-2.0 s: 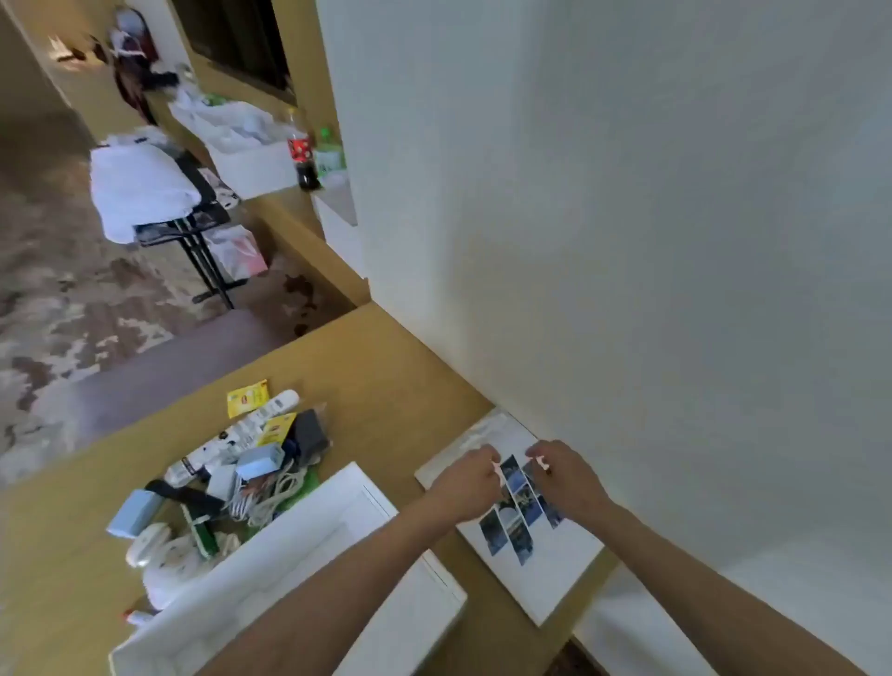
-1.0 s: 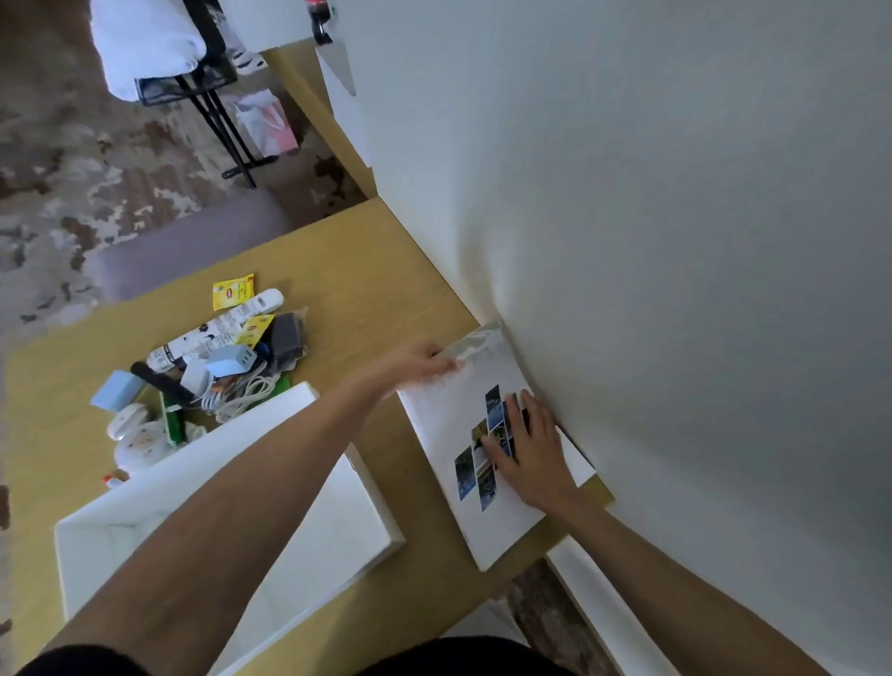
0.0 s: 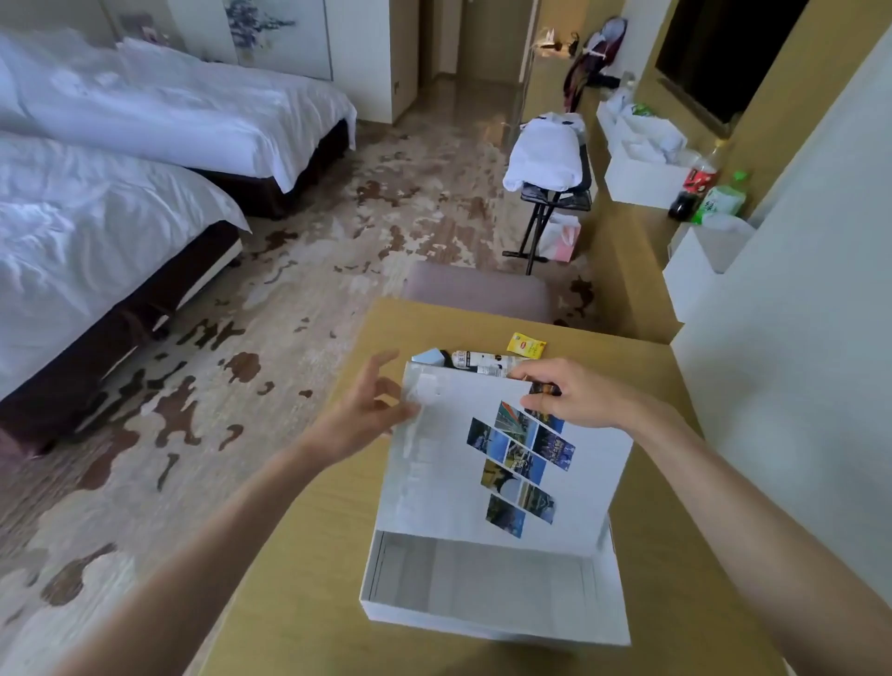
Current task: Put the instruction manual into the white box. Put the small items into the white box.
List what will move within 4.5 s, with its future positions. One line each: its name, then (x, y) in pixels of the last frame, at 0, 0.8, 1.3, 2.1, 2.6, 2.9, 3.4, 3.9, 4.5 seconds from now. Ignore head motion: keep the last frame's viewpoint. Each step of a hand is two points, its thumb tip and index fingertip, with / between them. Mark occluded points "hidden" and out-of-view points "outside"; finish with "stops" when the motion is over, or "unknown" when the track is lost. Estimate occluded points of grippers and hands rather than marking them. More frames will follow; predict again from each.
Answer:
white instruction manual with photos: (505, 460) (493, 539) (492, 545) stops
white round fabric piece with bear print: (429, 411) (429, 411) (429, 411) (429, 411) (429, 411) (429, 411) (422, 416) (426, 424) (423, 374)
white ruffled fabric piece: hidden hidden hidden hidden hidden (444, 428) (448, 410) (452, 389) (479, 381)
left hand: (414, 405)/(406, 356) (422, 447)/(446, 446) (431, 468)/(456, 448) (448, 553)/(461, 493) (388, 397)/(404, 395) (399, 409)/(410, 405) (393, 403)/(401, 404) (422, 417)/(413, 397) (419, 373)/(409, 375)
right hand: (520, 398)/(505, 382) (494, 467)/(490, 460) (510, 494)/(497, 449) (515, 552)/(495, 501) (469, 409)/(465, 397) (456, 396)/(461, 402) (442, 436)/(420, 389) (439, 398)/(452, 363) (467, 374)/(481, 351)

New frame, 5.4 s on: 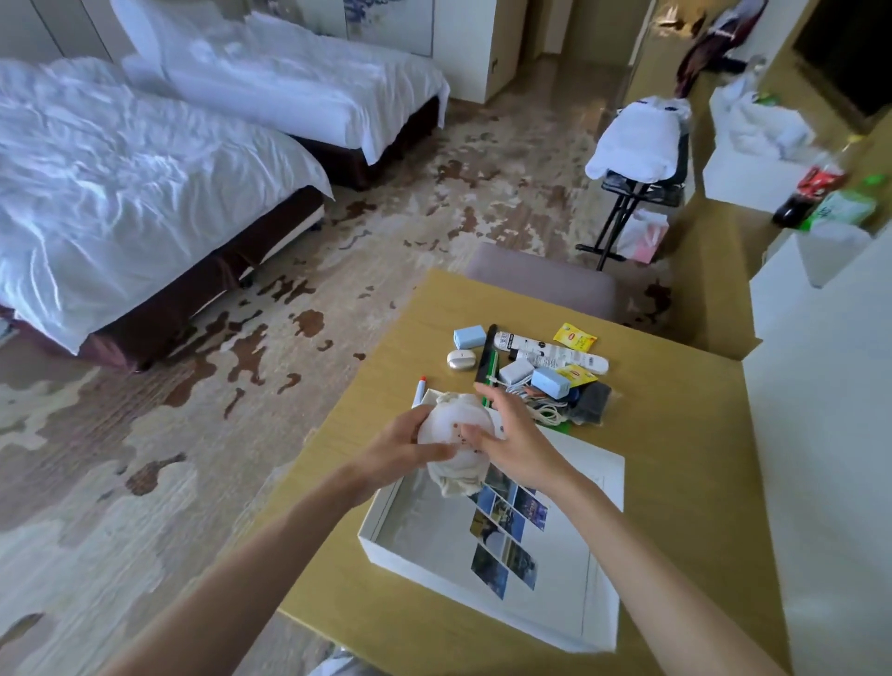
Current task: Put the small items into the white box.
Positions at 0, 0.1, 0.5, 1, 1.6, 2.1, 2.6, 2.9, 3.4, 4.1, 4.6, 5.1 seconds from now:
white round fabric piece with bear print: (456, 432) (455, 436) (448, 456) stops
white ruffled fabric piece: (457, 471) (455, 473) (437, 487) stops
small toothpaste tube: (420, 392) (420, 392) (420, 392) (420, 392) (420, 392) (408, 378) (443, 357) (494, 465) (494, 516) (485, 523) stops
green pen: (492, 367) (492, 367) (492, 367) (492, 367) (492, 367) (490, 379) (493, 351) (545, 415) (518, 501) (511, 503) stops
left hand: (460, 444)/(456, 421) (458, 446)/(459, 419) (419, 416)/(420, 398) (410, 402)/(423, 403) (428, 390)/(408, 385) (408, 381)/(401, 381) (434, 363)/(427, 365) (489, 460)/(486, 455) (487, 504)/(494, 504) (453, 408)/(478, 399) (492, 362)/(504, 349) (526, 371)/(514, 355)
right hand: (459, 426)/(468, 390) (456, 430)/(457, 403) (445, 448)/(457, 437) (460, 431)/(478, 428) (500, 383)/(500, 388) (480, 391)/(492, 387) (483, 361)/(488, 373) (535, 437)/(538, 446) (550, 524)/(551, 518) (536, 444)/(534, 448) (556, 388)/(559, 384) (550, 378)/(560, 374)

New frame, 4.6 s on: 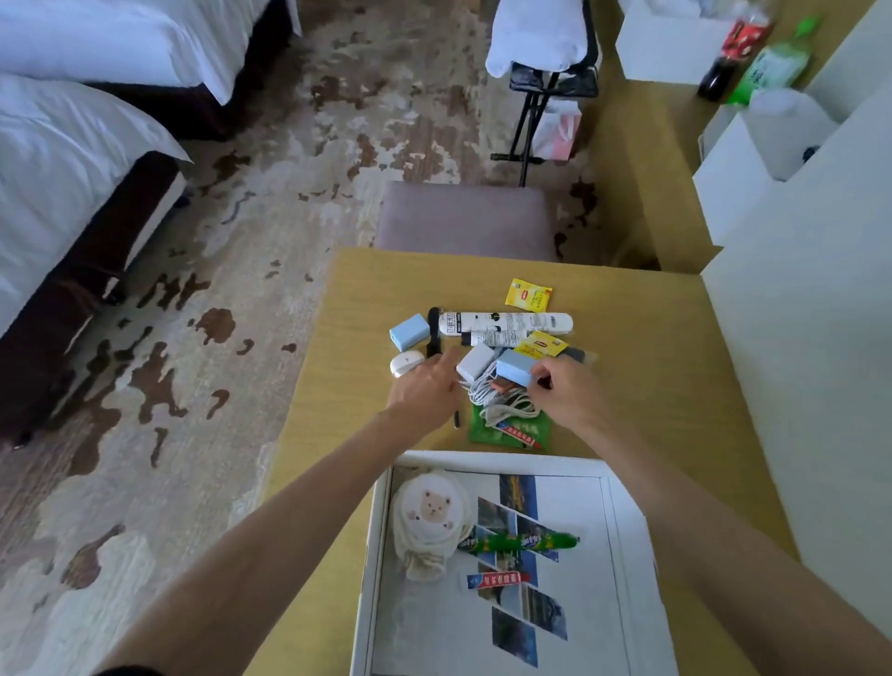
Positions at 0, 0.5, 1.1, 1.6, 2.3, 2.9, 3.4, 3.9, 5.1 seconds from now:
light blue charger: (408, 332) (408, 332) (417, 323) (438, 362) (453, 566) (452, 629) (436, 637) (411, 647) (399, 658)
light blue charger: (517, 368) (523, 364) (544, 367) (524, 381) (541, 561) (524, 629) (503, 640) (466, 649) (460, 665)
left hand: (448, 376)/(458, 354) (488, 361)/(468, 342) (421, 333)/(400, 313) (450, 379)/(428, 348) (461, 593)/(445, 546) (439, 636)/(455, 585) (422, 637)/(429, 594) (396, 627)/(405, 609) (403, 387)/(417, 388)
right hand: (530, 384)/(531, 375) (519, 368)/(528, 357) (535, 369)/(548, 355) (515, 396)/(524, 360) (540, 589)/(540, 531) (524, 647)/(513, 583) (505, 665)/(492, 606) (465, 665)/(449, 614) (501, 384)/(495, 381)

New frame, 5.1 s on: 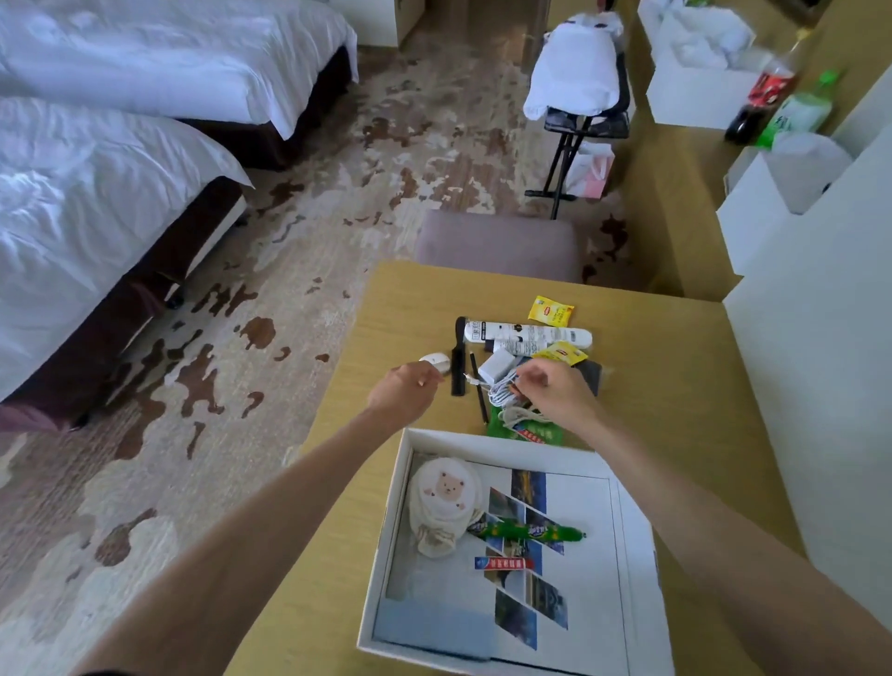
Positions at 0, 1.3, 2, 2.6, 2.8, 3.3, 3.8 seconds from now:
white earbud case: (435, 362) (461, 434) (465, 552) (474, 557) (487, 557) (504, 543) (501, 541)
white charger: (496, 365) (537, 462) (527, 629) (521, 641) stops
left hand: (429, 376)/(441, 379) (484, 453)/(468, 413) (481, 584)/(477, 527) (483, 593)/(482, 530) (495, 593)/(497, 530) (509, 545)/(514, 510) (480, 424)/(487, 415)
right hand: (518, 379)/(513, 377) (530, 467)/(537, 439) (511, 638)/(536, 615) (516, 633)/(533, 629) (530, 597)/(540, 591) (547, 552)/(552, 543) (571, 439)/(566, 441)

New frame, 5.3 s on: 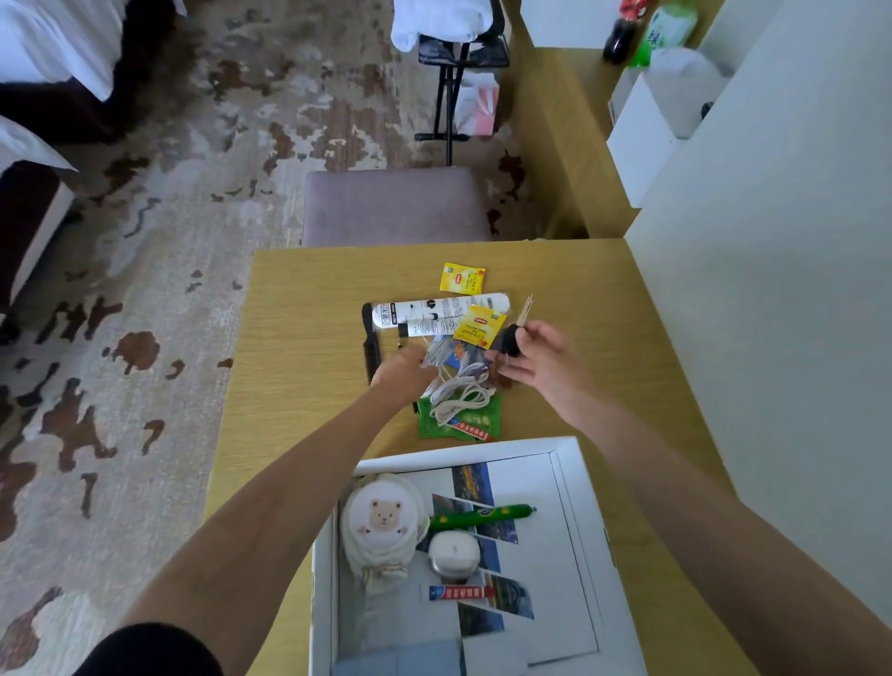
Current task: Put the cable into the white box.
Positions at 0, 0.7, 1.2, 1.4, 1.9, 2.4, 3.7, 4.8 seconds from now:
keys with brown fob: (510, 342) (497, 460) (455, 568) (460, 587) (459, 601) stops
coiled white cable: (439, 358) (391, 467) (372, 522) (369, 522) (389, 525) (399, 512) (454, 517) (451, 481)
left hand: (431, 367)/(426, 368) (390, 480)/(412, 468) (375, 522)/(389, 497) (379, 522)/(386, 494) (404, 524)/(413, 509) (419, 514)/(401, 469) (477, 536)/(466, 486) (415, 517)/(430, 474)
right hand: (515, 339)/(506, 335) (500, 456)/(491, 459) (450, 559)/(447, 562) (441, 575)/(437, 576) (427, 533)/(421, 531) (441, 515)/(448, 530) (479, 529)/(480, 530) (474, 473)/(479, 465)

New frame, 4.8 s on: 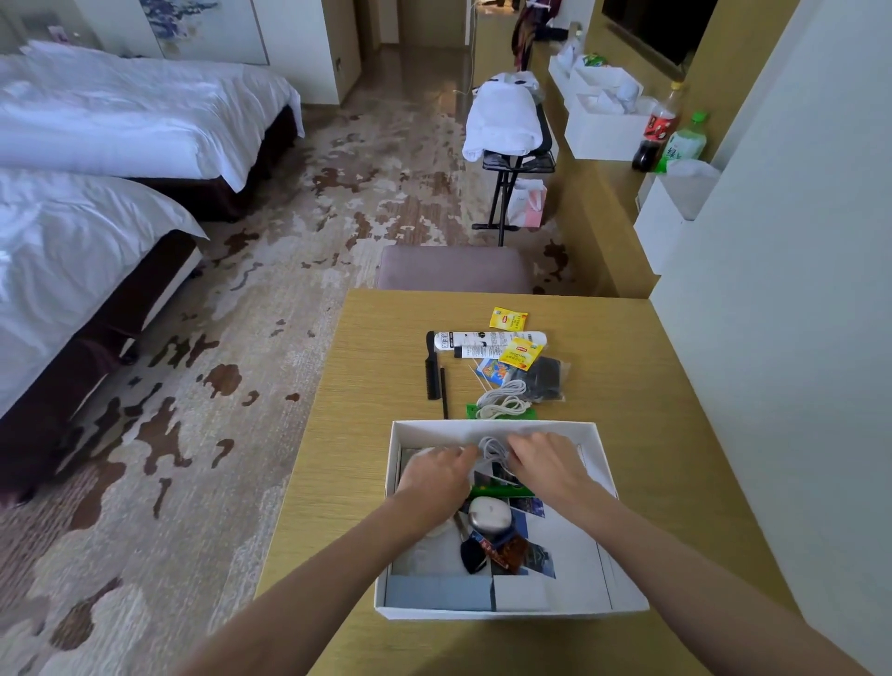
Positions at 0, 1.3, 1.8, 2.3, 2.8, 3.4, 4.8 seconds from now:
coiled off-white cable: (502, 407) (502, 407) (502, 407) (493, 413) (556, 385) (607, 367) (467, 421)
coiled white cable: (506, 392) (506, 392) (506, 392) (506, 392) (511, 382) (502, 339) (434, 423)
left hand: (462, 469)/(476, 440) (460, 444)/(464, 434) (459, 390)/(465, 394) (460, 378)/(458, 387) (504, 392)/(497, 380) (501, 356)/(492, 368) (480, 424)/(480, 439)
right hand: (510, 446)/(514, 444) (531, 440)/(528, 428) (517, 397)/(510, 390) (501, 408)/(492, 412) (557, 397)/(557, 396) (606, 371)/(590, 371) (483, 420)/(486, 409)

